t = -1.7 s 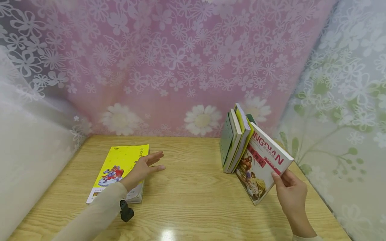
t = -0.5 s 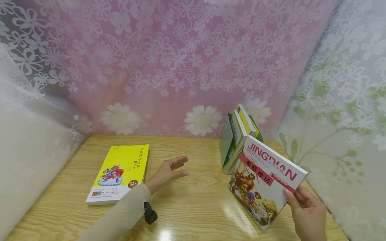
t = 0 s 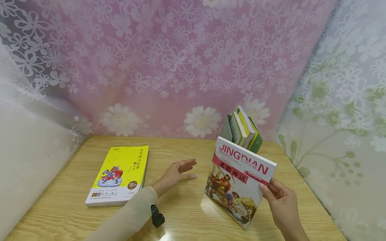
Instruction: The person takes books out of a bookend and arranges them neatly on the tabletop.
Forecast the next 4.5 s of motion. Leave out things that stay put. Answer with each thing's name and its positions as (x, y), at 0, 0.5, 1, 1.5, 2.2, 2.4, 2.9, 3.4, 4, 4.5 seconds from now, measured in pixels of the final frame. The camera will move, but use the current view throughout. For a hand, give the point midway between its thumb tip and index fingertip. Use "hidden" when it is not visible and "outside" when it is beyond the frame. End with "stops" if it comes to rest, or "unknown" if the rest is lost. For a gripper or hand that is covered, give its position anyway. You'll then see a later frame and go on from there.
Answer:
white and red JINGDIAN book: (239, 181) (219, 180) (210, 182) (208, 182) (188, 176) (177, 172) (151, 165) (128, 160) (118, 166) (120, 170)
left hand: (200, 167) (203, 168) (199, 174) (197, 174) (177, 169) (167, 165) (140, 159) (118, 155) (111, 159) (116, 165)
right hand: (264, 178) (244, 173) (238, 170) (235, 171) (243, 165) (247, 163) (250, 156) (251, 151) (248, 147) (248, 146)

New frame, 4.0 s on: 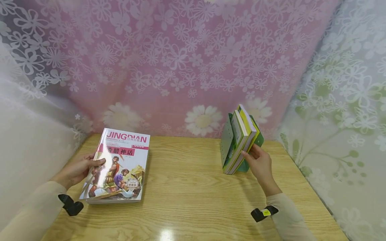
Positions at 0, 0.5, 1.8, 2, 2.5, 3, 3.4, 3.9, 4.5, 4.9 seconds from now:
yellow book with horse rider cover: (247, 137) (247, 137) (246, 138) (245, 140) (246, 142) (249, 150) (249, 155) (254, 161) (261, 168) (266, 175)
left hand: (111, 158) (117, 163) (112, 165) (112, 165) (112, 165) (111, 160) (119, 154) (133, 151) (153, 153) (164, 154)
right hand: (249, 146) (249, 146) (250, 148) (250, 148) (248, 147) (253, 155) (259, 160) (266, 165) (282, 170) (289, 173)

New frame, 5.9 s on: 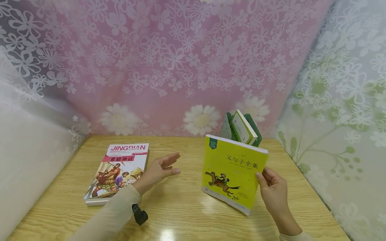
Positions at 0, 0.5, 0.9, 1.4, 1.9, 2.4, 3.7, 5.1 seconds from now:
yellow book with horse rider cover: (233, 174) (211, 172) (203, 171) (199, 174) (191, 172) (172, 165) (117, 160) (119, 167)
green book with cartoon cover: (242, 129) (242, 129) (242, 129) (242, 129) (242, 129) (242, 129) (242, 129) (238, 141)
left hand: (184, 161) (189, 165) (190, 170) (185, 173) (177, 171) (160, 166) (107, 159) (110, 168)
right hand: (259, 168) (236, 164) (230, 162) (225, 162) (223, 161) (239, 162) (249, 153) (242, 148)

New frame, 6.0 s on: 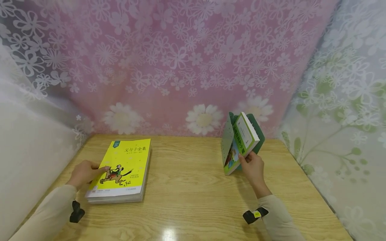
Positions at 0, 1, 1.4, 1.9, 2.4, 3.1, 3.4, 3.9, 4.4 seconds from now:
green book with cartoon cover: (242, 143) (246, 154) (249, 159) (252, 163) (248, 164) (221, 160) (211, 162) (204, 165) (198, 168)
left hand: (111, 169) (114, 156) (122, 154) (135, 152) (152, 153) (176, 155) (182, 157) (189, 163) (190, 169)
right hand: (244, 152) (256, 161) (262, 164) (268, 169) (265, 169) (240, 163) (231, 164) (224, 164) (219, 165)

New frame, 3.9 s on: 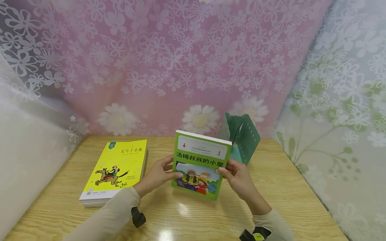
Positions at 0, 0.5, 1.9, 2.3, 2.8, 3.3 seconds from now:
green book with cartoon cover: (200, 165) (195, 168) (129, 152) (116, 158) (117, 166) (116, 168)
left hand: (186, 163) (187, 169) (125, 150) (112, 155) (114, 163) (109, 167)
right hand: (220, 164) (215, 165) (247, 139) (257, 135) stops

